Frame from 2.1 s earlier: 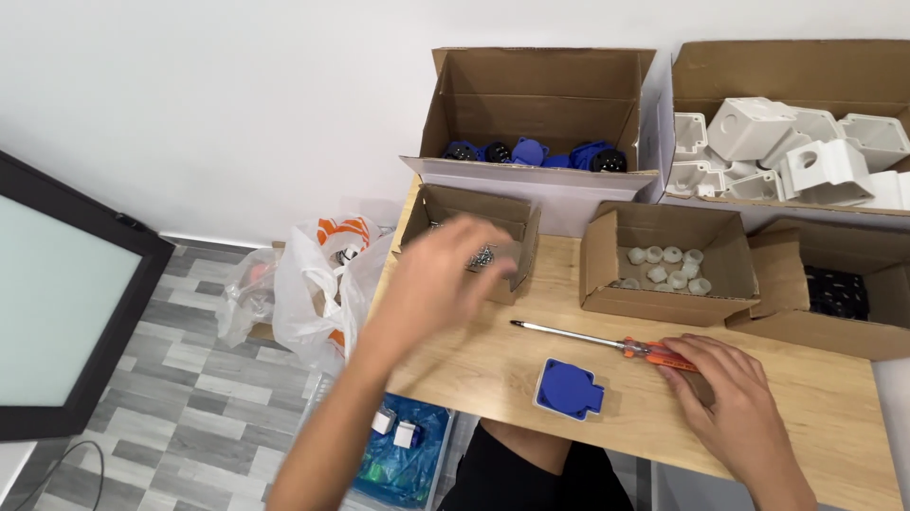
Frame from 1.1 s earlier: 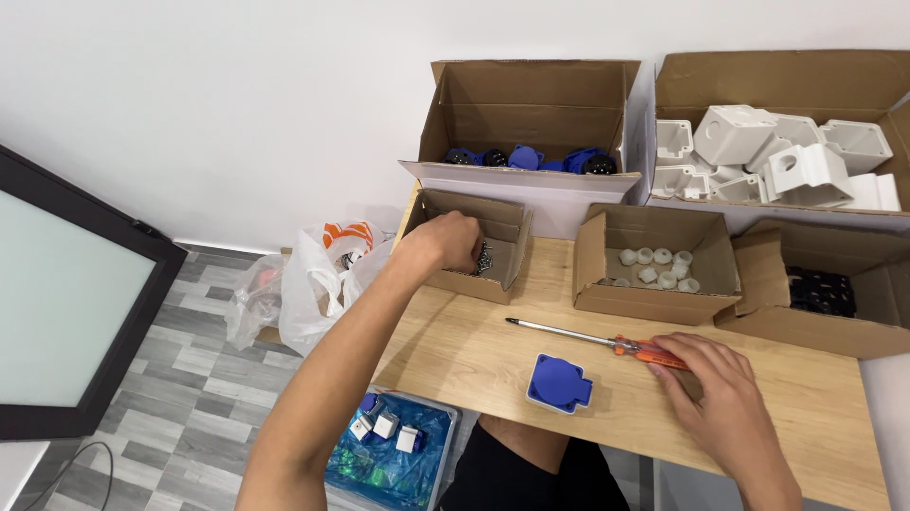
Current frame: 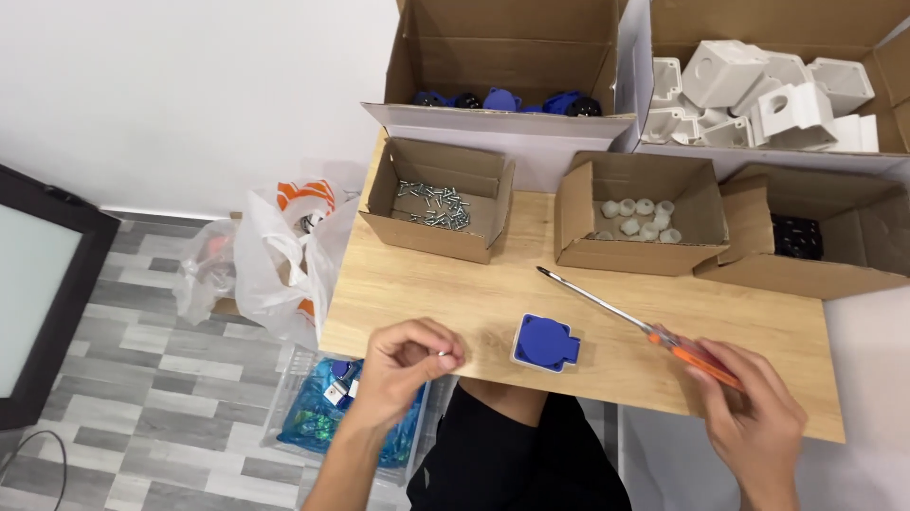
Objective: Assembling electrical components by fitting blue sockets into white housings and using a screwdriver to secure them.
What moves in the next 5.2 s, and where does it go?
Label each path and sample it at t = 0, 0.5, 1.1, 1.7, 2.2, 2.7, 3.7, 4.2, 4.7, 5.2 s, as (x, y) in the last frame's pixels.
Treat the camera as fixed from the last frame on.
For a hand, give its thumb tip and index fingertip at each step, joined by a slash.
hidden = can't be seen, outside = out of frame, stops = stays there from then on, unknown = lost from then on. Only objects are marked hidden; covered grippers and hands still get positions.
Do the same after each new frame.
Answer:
orange-handled screwdriver: (640, 325) (613, 446) (590, 434) (586, 444) (633, 465) (633, 438) (633, 321) (621, 313) stops
blue socket in white housing: (545, 343) (545, 343) (545, 343) (545, 343) (545, 343) (545, 343) (550, 322) stops
small silver screw: (445, 353) (440, 357) (446, 367) (447, 367) (469, 400) (495, 382) (574, 330) (577, 326) stops
left hand: (456, 364)/(449, 353) (438, 363)/(443, 352) (440, 369)/(444, 363) (445, 370)/(455, 364) (477, 404)/(476, 395) (561, 396)/(563, 334) (584, 341)/(579, 295) (583, 342)/(581, 293) (578, 342)/(579, 293) (578, 341)/(571, 303)
right hand: (697, 368)/(705, 347) (673, 502)/(679, 453) (652, 491)/(659, 455) (663, 495)/(649, 471) outside/(737, 492) unknown

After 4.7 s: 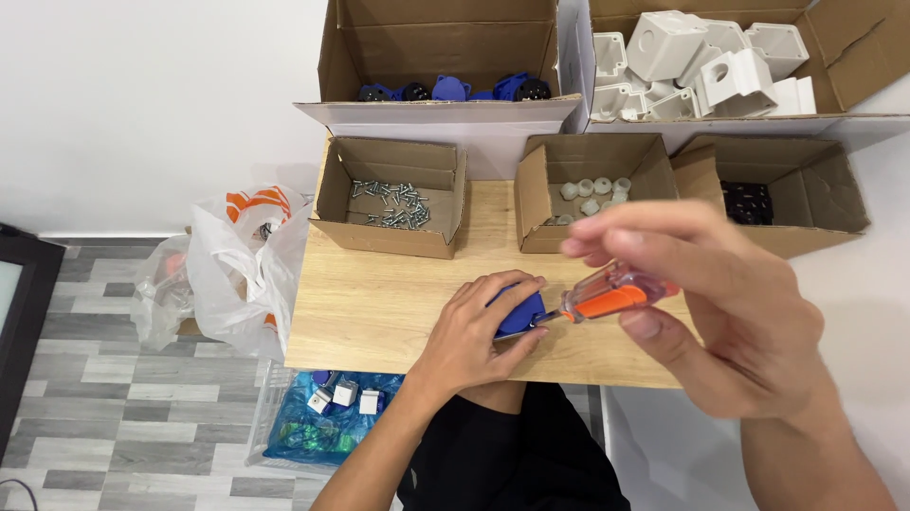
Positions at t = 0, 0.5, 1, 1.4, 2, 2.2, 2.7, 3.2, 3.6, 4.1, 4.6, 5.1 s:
right hand: (637, 313)/(619, 244) (591, 322)/(628, 259) (629, 312)/(621, 234) (571, 327)/(615, 254) (593, 313)/(619, 234) (562, 328)/(594, 244) (618, 305)/(618, 236) (607, 292)/(574, 225) (584, 295)/(591, 248) (605, 299)/(580, 219) (558, 322)/(580, 237) (584, 322)/(581, 242)

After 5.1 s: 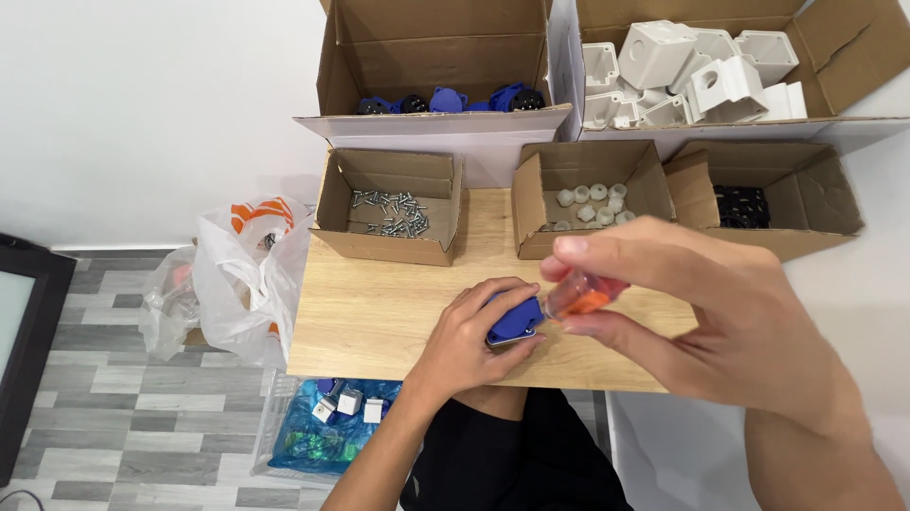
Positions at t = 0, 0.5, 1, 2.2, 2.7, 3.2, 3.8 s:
small silver screw: (529, 329) (527, 331) (528, 331) (530, 327) (534, 327) (522, 319) (510, 311)
right hand: (572, 324)/(565, 246) (597, 335)/(557, 248) (549, 338)/(553, 249) (594, 317)/(561, 252) (551, 332)/(581, 247) (544, 302)/(576, 286) (574, 312)/(600, 240)

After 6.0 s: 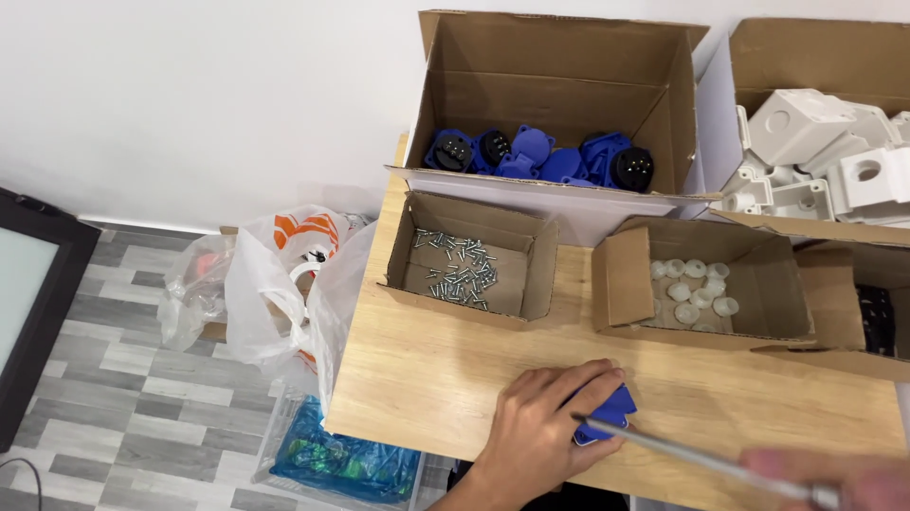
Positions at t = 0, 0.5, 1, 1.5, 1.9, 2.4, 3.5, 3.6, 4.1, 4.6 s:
orange-handled screwdriver: (789, 487) (566, 246) (497, 240) (600, 258) (703, 302) (742, 340) (682, 493) (678, 495) outside outside
small silver screw: hidden hidden hidden (465, 279) (526, 295) (528, 305) (489, 448) stops
left hand: (633, 424)/(619, 378) (636, 425)/(620, 378) (634, 422)/(617, 378) (641, 435)/(622, 382) (569, 403)/(557, 374) (516, 294)/(517, 278) (477, 447)/(487, 440) stops
right hand: (799, 442)/(744, 436) (592, 253)/(749, 197) (516, 251)/(560, 210) (634, 257)/(777, 227) (750, 302)/outside (776, 344)/outside outside outside outside outside

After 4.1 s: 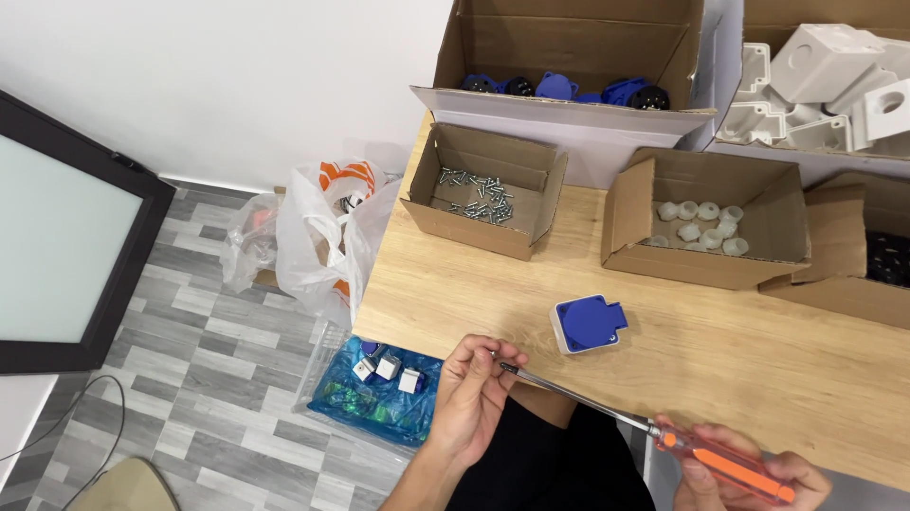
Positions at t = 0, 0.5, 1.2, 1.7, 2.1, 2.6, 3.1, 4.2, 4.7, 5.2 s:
orange-handled screwdriver: (643, 426) (639, 426) (642, 469) (679, 478) (817, 463) (809, 427) (734, 393) (664, 382) (652, 367) (650, 365)
blue socket in white housing: (587, 324) (587, 324) (587, 324) (587, 324) (587, 324) (583, 329) (572, 337) stops
small silver screw: (495, 358) (492, 355) (505, 384) (500, 398) (585, 390) (612, 366) (600, 368) (599, 354) stops
left hand: (485, 351)/(496, 349) (486, 352)/(498, 352) (499, 381)/(507, 382) (508, 407)/(526, 396) (565, 365)/(578, 302) (595, 372)/(616, 313) (603, 385)/(605, 328) (609, 383)/(603, 324) (608, 384)/(604, 325) (606, 374)/(602, 324)
right hand: (685, 446)/(767, 467) (680, 441)/(759, 474) (703, 495)/(672, 464) outside outside outside (827, 437)/(834, 367) (809, 425)/(696, 373) (717, 407)/(751, 372) (659, 393)/(730, 374)

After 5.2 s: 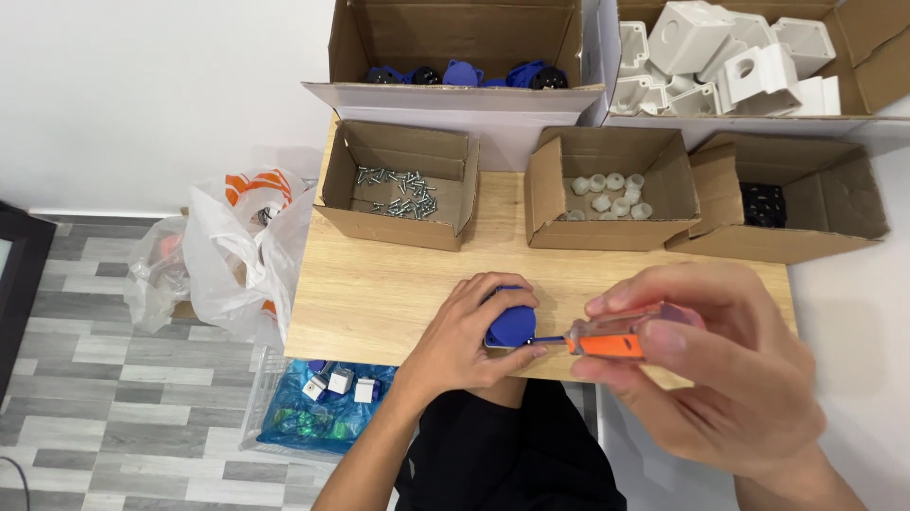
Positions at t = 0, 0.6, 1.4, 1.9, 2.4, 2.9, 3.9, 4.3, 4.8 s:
right hand: (591, 364)/(646, 336) (637, 346)/(654, 291) (602, 338)/(642, 288) (631, 348)/(630, 272) (581, 359)/(623, 294) (604, 345)/(657, 285) (574, 357)/(621, 300) (642, 350)/(630, 287) (574, 361)/(614, 287)

